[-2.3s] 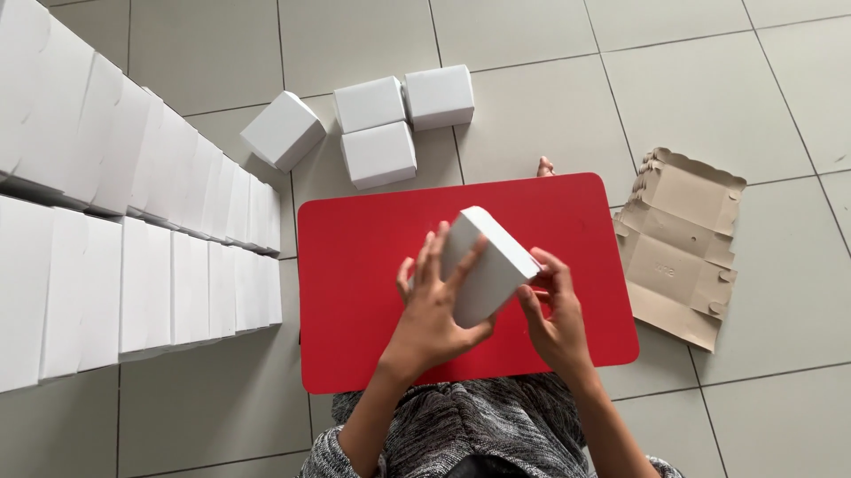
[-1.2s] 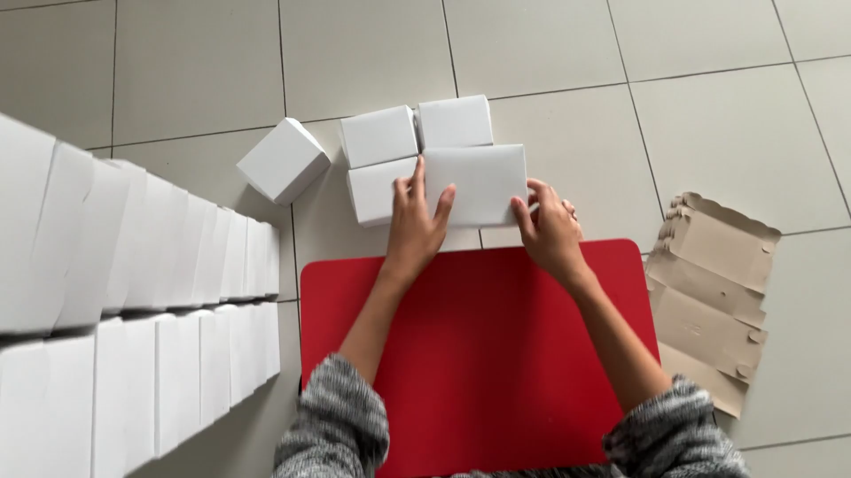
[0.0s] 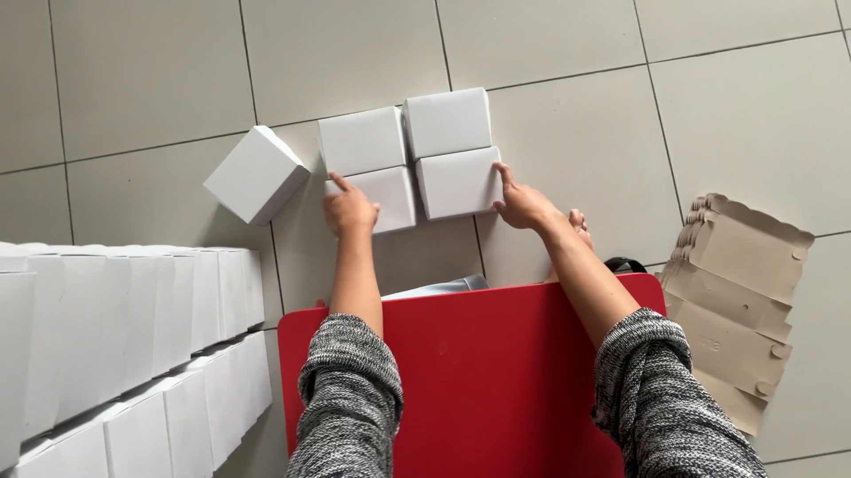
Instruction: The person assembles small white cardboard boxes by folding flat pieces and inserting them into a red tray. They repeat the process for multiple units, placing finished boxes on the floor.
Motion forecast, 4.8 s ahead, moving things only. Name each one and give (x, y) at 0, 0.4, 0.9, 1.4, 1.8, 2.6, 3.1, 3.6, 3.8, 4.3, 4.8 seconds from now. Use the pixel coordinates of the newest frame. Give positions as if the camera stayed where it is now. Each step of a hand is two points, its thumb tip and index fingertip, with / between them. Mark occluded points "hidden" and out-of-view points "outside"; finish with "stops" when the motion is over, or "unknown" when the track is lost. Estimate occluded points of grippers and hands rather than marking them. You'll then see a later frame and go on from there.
white foldable cardboard box with brown inside: (734, 309) (734, 309) (734, 309) (734, 309) (714, 305) outside (502, 389) (501, 348) (496, 357) (484, 421) (473, 384)
left hand: (376, 212)/(326, 177) (383, 203)/(339, 176) (416, 201)/(378, 166) (665, 337)/(675, 298) (643, 418)/(642, 410) (714, 301)/(758, 309) (423, 371)/(380, 311) outside/(464, 429) outside/(455, 440) outside (420, 413)/(396, 378)
right hand: (496, 206)/(499, 165) (493, 209)/(488, 168) (577, 216)/(578, 176) (666, 396)/(670, 356) (685, 383)/(672, 363) outside outside (527, 476)/(533, 415) outside/(529, 427) outside (531, 401)/(541, 367)

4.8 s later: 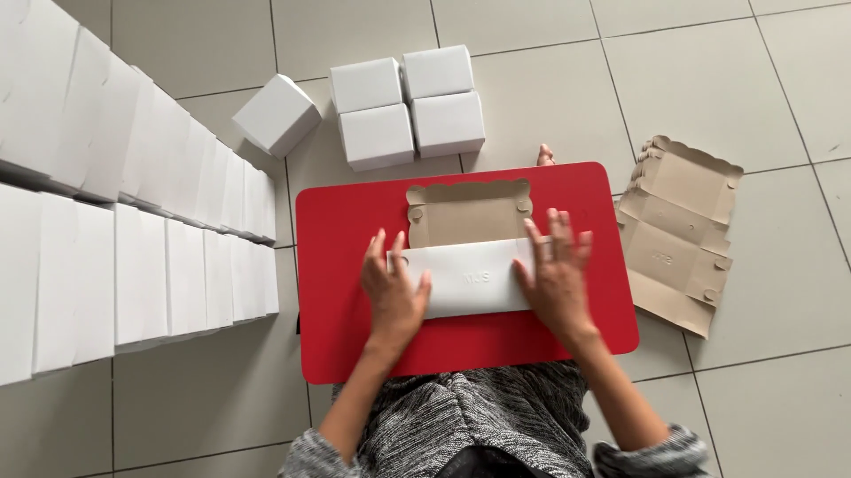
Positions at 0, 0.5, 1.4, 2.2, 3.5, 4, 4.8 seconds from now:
white foldable cardboard box with brown inside: (471, 256) (475, 258) (475, 257) (474, 255) (479, 264) (483, 243) (444, 266)
left hand: (428, 275)/(409, 237) (474, 271)/(465, 232) (472, 247)/(456, 208) (468, 246)/(462, 205) (433, 205)/(442, 198) (458, 232)/(447, 239) (489, 281)/(491, 283)
right hand: (518, 262)/(525, 226) (462, 213)/(473, 175) (476, 242)/(477, 210) (487, 235)/(492, 199) (521, 226)/(551, 181) (554, 242)/(559, 235) (527, 284)/(527, 288)

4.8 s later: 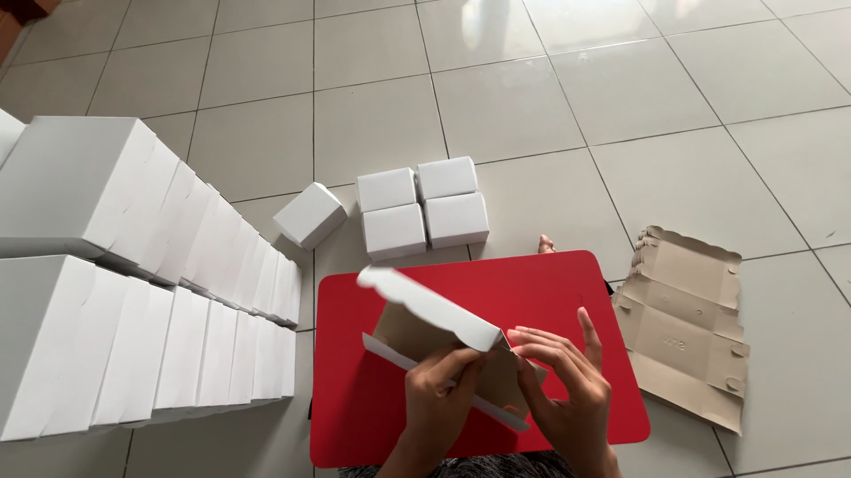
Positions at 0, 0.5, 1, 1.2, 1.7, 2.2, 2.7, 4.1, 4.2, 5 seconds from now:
white foldable cardboard box with brown inside: (441, 340) (452, 336) (461, 308) (483, 316) (491, 360) (485, 337) (480, 326) (442, 328) (439, 329) (436, 319)
left hand: (485, 356)/(487, 357) (494, 367)/(499, 359) (486, 361)/(482, 364) (448, 366)/(450, 363) (415, 381)/(428, 320) (485, 386)/(484, 352) (495, 394)/(495, 351) (474, 389)/(461, 356) (488, 413)/(466, 356) (471, 372)/(477, 359)
right hand: (514, 356)/(514, 360) (513, 369)/(513, 373) (501, 367)/(514, 370) (566, 339)/(575, 310) (542, 332)/(538, 332) (516, 352)/(522, 356) (513, 350)/(518, 351) (506, 361)/(511, 338) (542, 329)/(558, 306) (525, 320)/(529, 282)

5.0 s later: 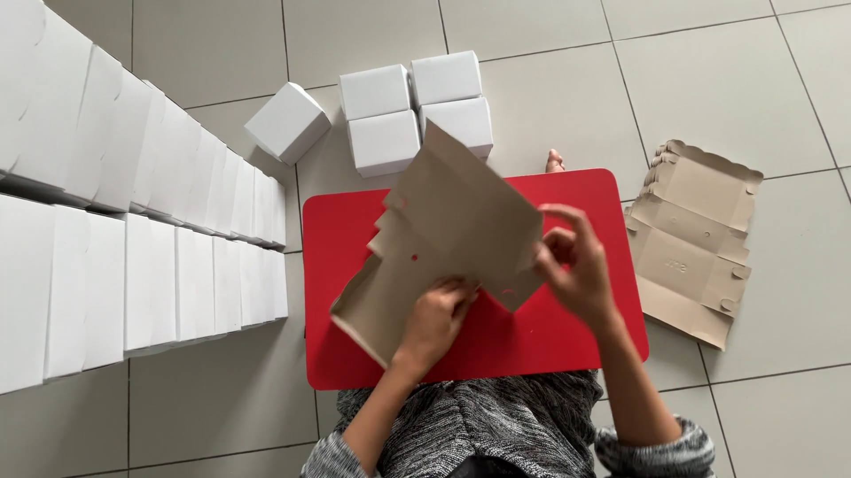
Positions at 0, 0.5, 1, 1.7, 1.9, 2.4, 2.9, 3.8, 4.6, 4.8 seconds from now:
white foldable cardboard box with brown inside: (436, 246) (439, 252) (450, 228) (455, 234) (461, 236) (459, 242) (484, 260) (460, 281) stops
left hand: (472, 300)/(478, 286) (503, 288)/(498, 302) (481, 274)/(479, 269) (494, 292)/(498, 277) (497, 292)/(500, 281) (502, 320)/(510, 268) (538, 342)/(525, 277) (497, 310)/(498, 306) (479, 313)/(479, 326) (474, 308)/(488, 309)
right hand: (535, 249)/(543, 207) (488, 309)/(497, 275) (544, 283)/(551, 284) (507, 291)/(515, 301) (512, 292)/(520, 301) (506, 283)/(508, 273) (520, 274)/(569, 231) (506, 297)/(505, 291) (497, 300)/(497, 302) (497, 310)/(491, 305)

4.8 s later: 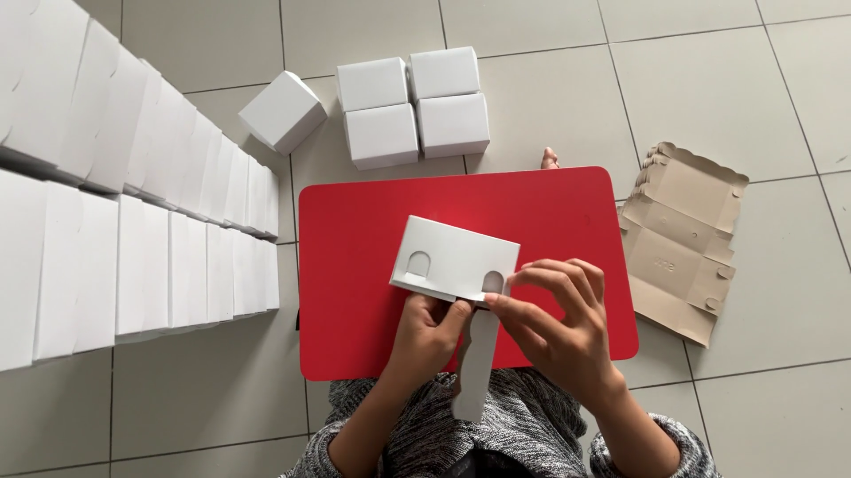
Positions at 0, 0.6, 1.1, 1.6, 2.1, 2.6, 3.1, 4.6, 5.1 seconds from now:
white foldable cardboard box with brown inside: (456, 268) (410, 248) (496, 275) (487, 288) (505, 295) (500, 293) (500, 292) (483, 297) (493, 284)
left hand: (471, 301)/(484, 302) (502, 315)/(507, 296) (495, 323)/(503, 311) (475, 273)/(522, 279) (543, 347)/(525, 352) (513, 302)/(505, 310) (484, 273)/(498, 274) (500, 304)/(492, 284) (502, 316)/(504, 297)
right hand: (495, 302)/(489, 297) (569, 315)/(548, 253) (517, 309)/(564, 230) (535, 356)/(546, 262) (578, 289)/(563, 257) (580, 299)/(562, 260) (581, 293)/(563, 252) (508, 284)/(520, 292) (502, 291)/(496, 263)

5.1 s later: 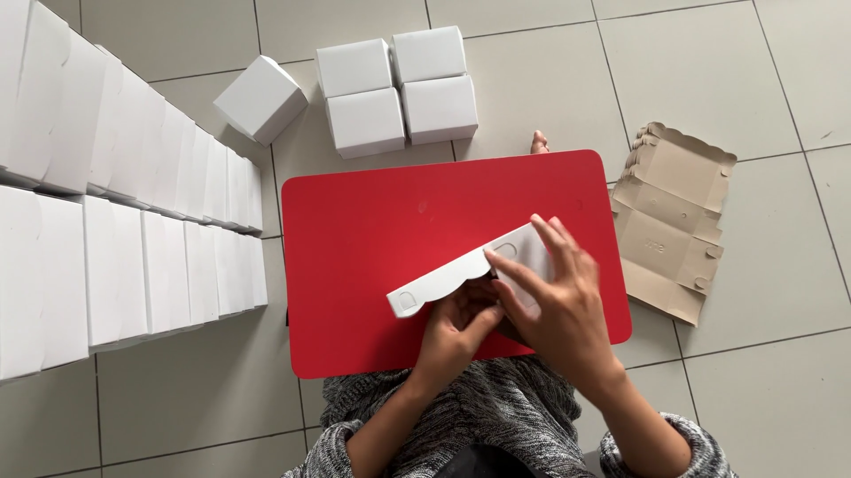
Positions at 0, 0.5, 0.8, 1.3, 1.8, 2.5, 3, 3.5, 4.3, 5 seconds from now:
white foldable cardboard box with brown inside: (489, 275) (489, 281) (490, 263) (488, 260) (474, 248) (480, 310) (481, 306) (465, 278) (459, 256) (510, 63)
left hand: (499, 307)/(500, 288) (513, 303)/(509, 279) (505, 291)/(505, 278) (503, 282)/(506, 270) (496, 296)/(482, 265) (410, 303)/(437, 312) (446, 268)/(446, 234) (442, 270)/(458, 246) (456, 297)/(423, 237) (473, 92)/(458, 86)
right hand: (499, 282)/(491, 254) (505, 289)/(509, 251) (528, 298)/(543, 299) (529, 294)/(534, 298) (498, 302)/(497, 273) (511, 266)/(519, 243) (482, 310)/(490, 238) (494, 339)/(470, 297) (510, 266)/(523, 243) (559, 68)/(559, 65)

